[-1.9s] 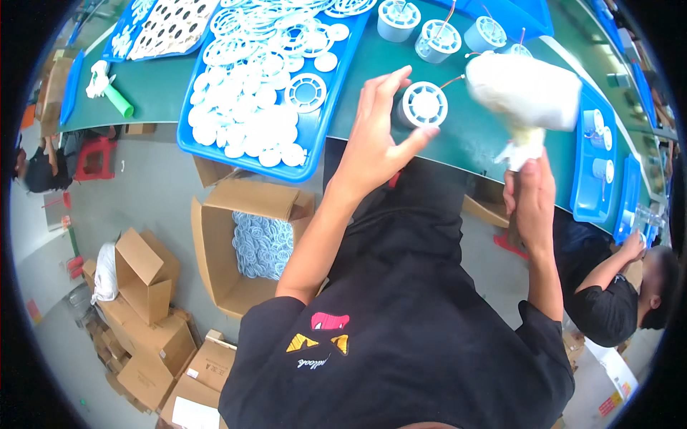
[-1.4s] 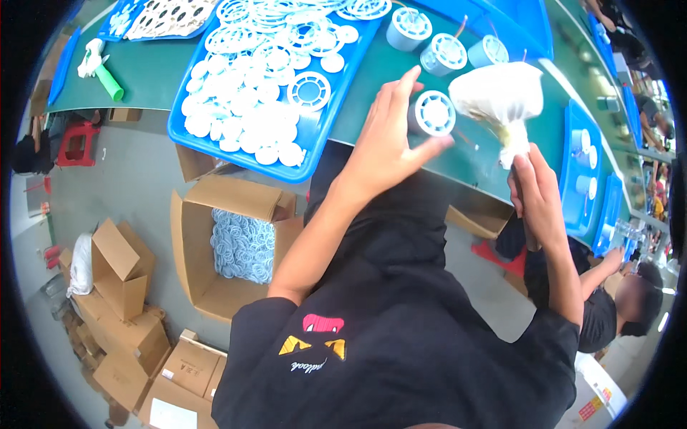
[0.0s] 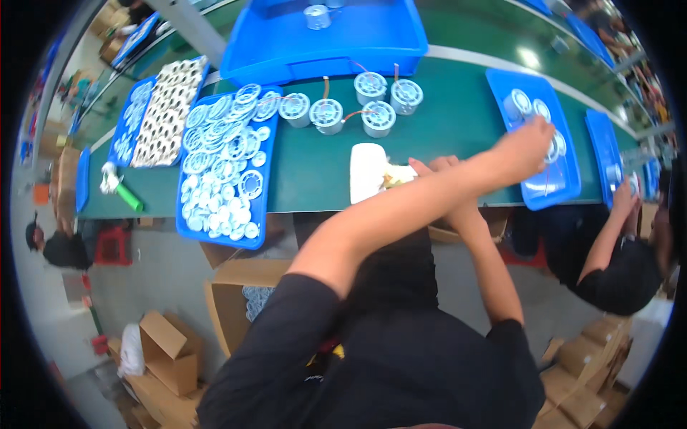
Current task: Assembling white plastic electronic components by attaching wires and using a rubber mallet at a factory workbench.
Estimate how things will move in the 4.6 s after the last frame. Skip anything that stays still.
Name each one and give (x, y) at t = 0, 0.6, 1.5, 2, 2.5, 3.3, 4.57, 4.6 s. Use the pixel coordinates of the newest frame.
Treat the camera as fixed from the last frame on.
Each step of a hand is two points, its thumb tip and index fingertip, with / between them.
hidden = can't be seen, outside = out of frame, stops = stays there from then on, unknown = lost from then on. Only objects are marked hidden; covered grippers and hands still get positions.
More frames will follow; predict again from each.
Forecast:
white cylindrical housing with wire: (552, 147) (533, 154) stops
white cylindrical housing with wire: (326, 116) (326, 116) (322, 168) (327, 167) (327, 171) hidden (322, 169) (322, 169)
small white disc: (263, 133) (263, 133) (263, 133) (283, 145) (307, 161) hidden (323, 168) (322, 168)
left hand: (540, 164)/(548, 135) (350, 146)/(307, 121) (348, 179)/(300, 149) (344, 183)/(315, 154) (347, 181)/(313, 160) (351, 183)/(317, 154) (344, 182)/(307, 151) (344, 182)/(308, 150)
right hand: (420, 186)/(414, 162) (335, 96)/(347, 92) (296, 141)/(308, 144) (272, 136)/(268, 123) (313, 160)/(318, 152) (249, 173)/(235, 160) (329, 141)/(323, 120) (326, 141)/(321, 119)

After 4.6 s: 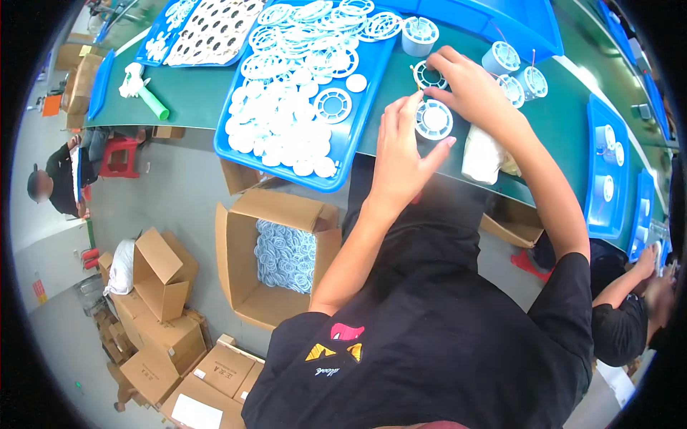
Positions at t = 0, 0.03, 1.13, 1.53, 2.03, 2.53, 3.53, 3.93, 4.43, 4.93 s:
mallet with white-wrapped head: (494, 159) (494, 159) (494, 159) (494, 159) (548, 132) (512, 108) (510, 103) (479, 89) (517, 126) (506, 156)
white cylindrical housing with wire: (433, 120) (431, 120) (427, 123) (433, 120) (428, 122) (423, 118) (444, 120) (442, 125) (488, 135) (552, 130)
small white disc: (434, 119) (433, 119) (432, 120) (437, 118) (434, 117) (435, 114) (455, 119) (480, 121) (509, 124) (534, 128)
white spoked ring cover: (430, 75) (429, 75) (425, 121) (433, 120) (427, 120) (421, 117) (446, 118) (447, 124) (492, 136) (554, 129)
left hand: (446, 143)/(418, 93) (446, 143)/(419, 93) (437, 147)/(412, 97) (455, 136)/(415, 97) (450, 135)/(416, 97) (445, 139)/(406, 86) (461, 145)/(426, 81) (461, 143)/(418, 77) (492, 161)/(475, 116) (489, 116)/(487, 83)
right hand: (433, 92)/(432, 66) (430, 90)/(431, 65) (439, 142)/(430, 94) (446, 139)/(440, 97) (537, 158)/(531, 149) (513, 130)/(505, 129) (523, 120)/(518, 125) (494, 103)/(496, 89) (520, 157)/(528, 115) (509, 181)/(521, 147)

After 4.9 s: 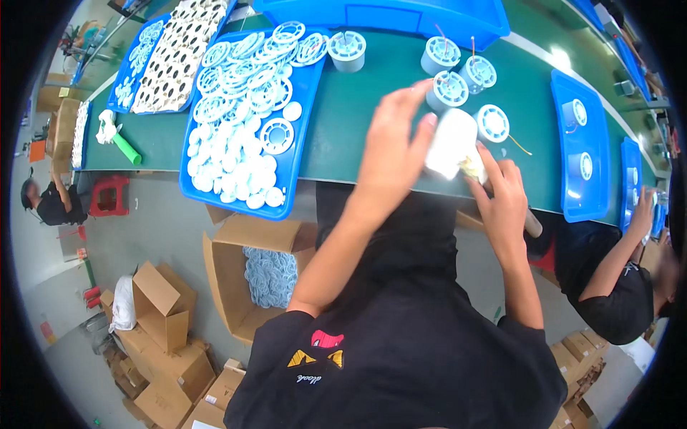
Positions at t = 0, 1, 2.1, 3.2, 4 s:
mallet with white-wrapped head: (464, 157) (487, 159) stops
white cylindrical housing with wire: (448, 91) (387, 142) (388, 140) (389, 142) (401, 149)
small white disc: (292, 110) (292, 110) (380, 130) (387, 138) hidden
left hand: (433, 120)/(428, 85) (394, 165)/(372, 117) (398, 155)/(367, 122) (401, 154)/(367, 124) (405, 157)/(378, 125)
right hand: (472, 182)/(479, 145) (359, 96)/(366, 101) (386, 132)/(381, 121) (384, 132)/(378, 127) (287, 124)/(283, 116)

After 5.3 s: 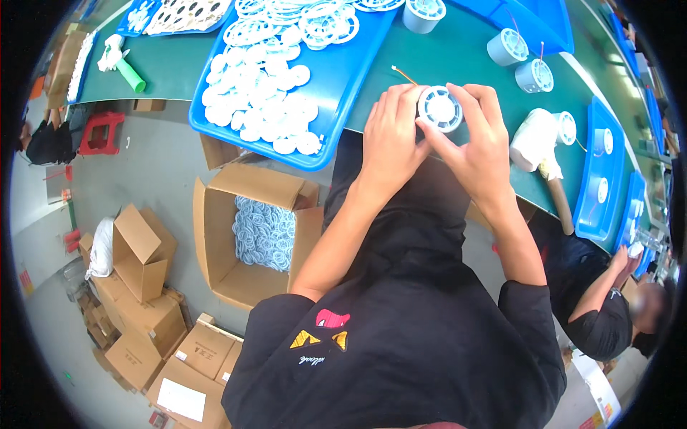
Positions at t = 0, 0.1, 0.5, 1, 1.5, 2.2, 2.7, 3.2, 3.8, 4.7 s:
mallet with white-wrapped head: (544, 158) (544, 158) (544, 158) (544, 158) (538, 154) (522, 133) (515, 131) (517, 113) (513, 83) (513, 146)
white cylindrical housing with wire: (439, 110) (440, 110) (441, 109) (435, 112) (436, 110) (443, 110) (452, 111) (454, 113) (461, 116) (573, 166)
small white disc: (440, 108) (441, 108) (442, 107) (436, 110) (439, 108) (447, 108) (454, 110) (457, 112) (464, 115) (557, 155)
white spoked ring cover: (440, 108) (441, 108) (442, 107) (437, 110) (441, 108) (447, 108) (454, 110) (457, 112) (464, 115) (579, 167)
left hand: (433, 131)/(425, 89) (434, 129)/(426, 90) (455, 129)/(431, 83) (453, 133)/(424, 87) (452, 135)/(431, 84) (447, 138)/(427, 79) (460, 137)/(445, 71) (462, 140)/(441, 69) (459, 143)/(455, 84) (484, 99)/(468, 54)
right hand: (426, 125)/(450, 88) (426, 123)/(453, 87) (426, 124)/(449, 89) (488, 133)/(497, 104) (530, 163)/(552, 140) (518, 144)/(505, 151) (515, 138)/(507, 148) (521, 116)/(511, 128) (502, 86)/(505, 98) (501, 168)/(518, 138)

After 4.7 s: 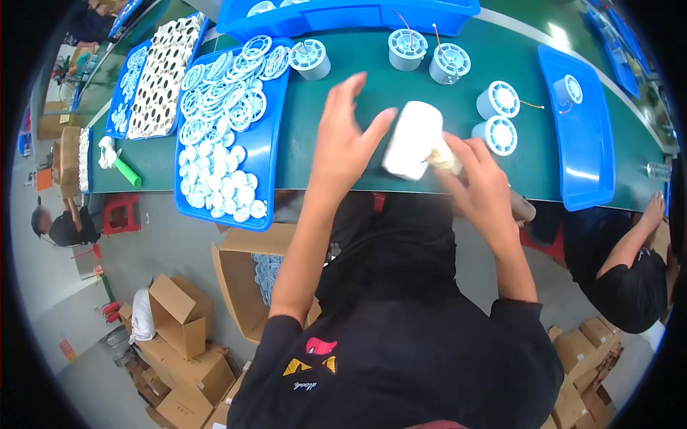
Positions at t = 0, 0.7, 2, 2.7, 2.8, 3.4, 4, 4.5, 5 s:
mallet with white-wrapped head: (435, 150) (448, 138) stops
white cylindrical housing with wire: (407, 49) (339, 147) (350, 139) (355, 149) stops
small white disc: hidden hidden hidden (325, 121) (348, 142) (360, 147) stops
left hand: (392, 115)/(363, 78) (353, 155)/(324, 131) (365, 164)/(342, 128) (377, 163)/(344, 130) (375, 162)/(341, 127) (382, 164)/(342, 125) (381, 162)/(345, 130) (369, 173)/(345, 137) (375, 168)/(339, 137)
right hand: (442, 174)/(447, 136) (326, 149)/(323, 129) (262, 168)/(234, 172) (326, 124)/(321, 114) (352, 145)/(345, 132) (255, 117)/(246, 107) (358, 89)/(383, 85) (389, 126)/(391, 106) (381, 127)/(381, 93)

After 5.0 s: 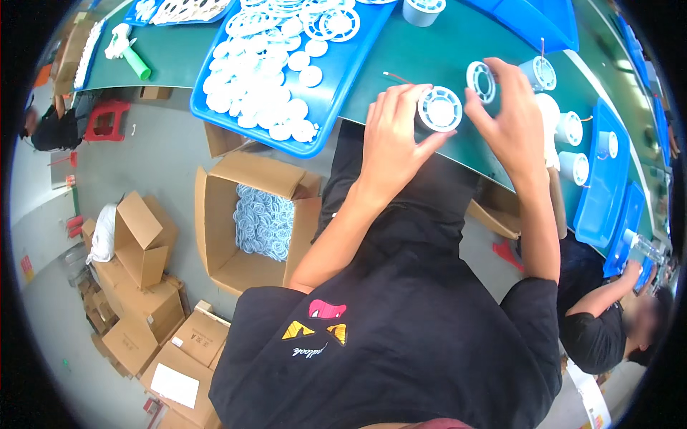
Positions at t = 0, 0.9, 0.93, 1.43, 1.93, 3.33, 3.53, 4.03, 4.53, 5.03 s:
mallet with white-wrapped head: (550, 137) (550, 137) (550, 137) (550, 137) (550, 137) (538, 119) (528, 116) (514, 102) (519, 91) (525, 97)
white cylindrical housing with wire: (438, 110) (433, 110) (434, 110) (437, 107) (440, 110) (448, 92) (447, 91) (450, 93) (452, 87) (456, 89)
small white disc: (440, 108) (434, 109) (435, 109) (438, 105) (441, 108) (450, 90) (448, 90) (451, 92) (454, 85) (458, 87)
white spoked ring cover: (481, 83) (434, 109) (435, 109) (438, 105) (441, 108) (450, 90) (448, 90) (451, 92) (454, 85) (458, 87)
left hand: (444, 134)/(426, 89) (439, 128)/(425, 89) (439, 128)/(425, 90) (438, 129)/(426, 86) (457, 131)/(428, 83) (452, 121)/(423, 51) (457, 120)/(424, 50) (457, 120)/(420, 47) (466, 108)/(423, 39) (467, 109)/(442, 37)
right hand: (470, 98)/(484, 69) (430, 126)/(437, 86) (429, 126)/(437, 85) (431, 126)/(440, 87) (432, 124)/(443, 88) (547, 134)/(523, 132) (529, 127)/(511, 125) (522, 110)/(496, 110) (529, 101)/(500, 105) (538, 103)/(505, 115)

